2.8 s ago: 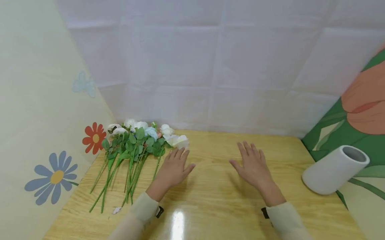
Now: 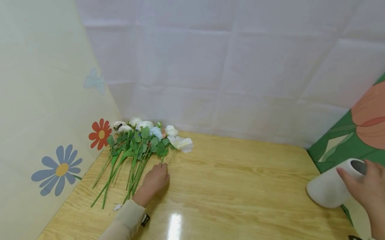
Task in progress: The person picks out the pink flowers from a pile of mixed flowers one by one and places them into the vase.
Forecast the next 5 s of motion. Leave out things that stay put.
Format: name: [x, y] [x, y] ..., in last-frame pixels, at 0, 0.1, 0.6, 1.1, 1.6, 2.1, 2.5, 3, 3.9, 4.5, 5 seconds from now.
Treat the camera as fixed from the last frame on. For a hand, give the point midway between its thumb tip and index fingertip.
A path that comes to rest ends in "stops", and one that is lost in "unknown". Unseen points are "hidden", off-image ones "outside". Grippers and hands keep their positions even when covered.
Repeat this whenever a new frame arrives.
white ceramic vase: [333, 185] [333, 185] [335, 186] [332, 184] [330, 183] [325, 182] [316, 183] [307, 183] [288, 182] [278, 184] [270, 186]
cream flower with bare stem: [176, 151] [176, 151] [177, 152] [179, 152] [181, 153] [183, 153] [186, 151] [188, 150] stops
left hand: [175, 172] [173, 172] [172, 173] [174, 174] [177, 175] [181, 173] [184, 173] [187, 170] stops
right hand: [367, 162] [368, 163] [371, 168] [371, 170] [358, 166] [346, 167] [334, 168] [320, 170] [299, 170] [293, 169] [285, 170]

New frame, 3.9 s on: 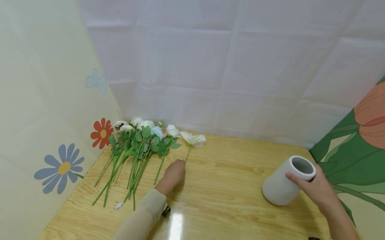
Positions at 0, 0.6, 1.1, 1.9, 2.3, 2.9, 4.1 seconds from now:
white ceramic vase: [286, 181] [276, 182] [270, 183] [264, 184] [259, 186] [255, 188] [247, 191]
white rose with leaves: [168, 145] [168, 145] [168, 145] [168, 145] [168, 145] [168, 145] [180, 147]
left hand: [190, 168] [192, 168] [191, 169] [174, 164] [168, 164] [169, 165] [181, 168]
right hand: [300, 170] [294, 169] [286, 170] [279, 171] [275, 173] [268, 175] [259, 179]

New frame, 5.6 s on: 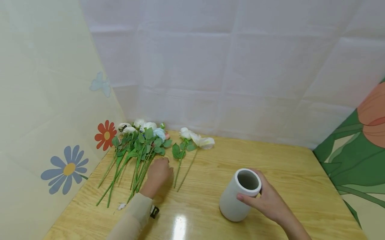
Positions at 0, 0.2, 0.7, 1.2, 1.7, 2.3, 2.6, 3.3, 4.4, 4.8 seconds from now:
white ceramic vase: [239, 195] [238, 196] [235, 197] [232, 198] [230, 200] stops
light blue flower with leaves: [154, 144] [154, 144] [154, 144] [154, 144] [154, 144] [154, 144] [154, 142] [152, 136] [166, 131] [178, 132]
left hand: [178, 168] [172, 166] [160, 165] [156, 166] [152, 168] [150, 170] [150, 170] [151, 165] [166, 158] [177, 159]
right hand: [249, 183] [247, 183] [243, 185] [241, 187] [238, 189] stops

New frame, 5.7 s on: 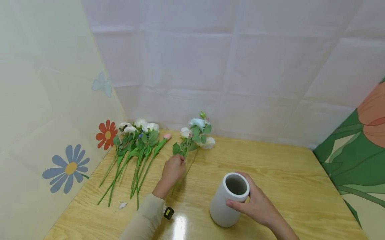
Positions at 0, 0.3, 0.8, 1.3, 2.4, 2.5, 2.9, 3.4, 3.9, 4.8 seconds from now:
pink tulip: [157, 150] [157, 150] [157, 150] [157, 150] [157, 150] [157, 150] [157, 150] [157, 150] [158, 149] [166, 144]
left hand: [192, 162] [192, 163] [190, 169] [190, 169] [168, 160] [166, 161] [163, 162] [160, 163] [159, 165] [171, 153]

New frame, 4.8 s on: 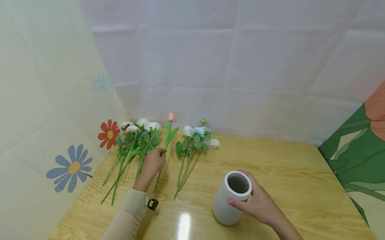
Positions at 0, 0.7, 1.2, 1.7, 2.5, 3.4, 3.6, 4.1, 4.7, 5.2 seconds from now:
pink tulip: [167, 143] [178, 138] [185, 135] [194, 131] [208, 123] [223, 111] [228, 111] [235, 119] [236, 130] [241, 138]
left hand: [173, 152] [184, 149] [193, 146] [200, 145] [217, 138] [236, 127] [240, 128] [247, 136] [248, 148] [250, 161]

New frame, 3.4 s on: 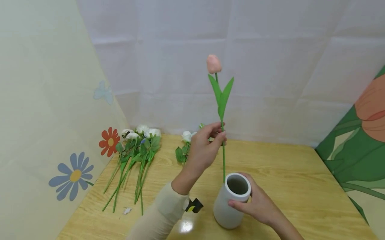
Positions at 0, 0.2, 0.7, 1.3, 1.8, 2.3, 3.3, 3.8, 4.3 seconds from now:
pink tulip: [221, 115] [226, 115] [232, 122] [234, 132] [239, 140] [240, 148] [246, 171] stops
left hand: [234, 129] [238, 130] [245, 138] [246, 149] [249, 162] [250, 172] [241, 180] [225, 177] [207, 170]

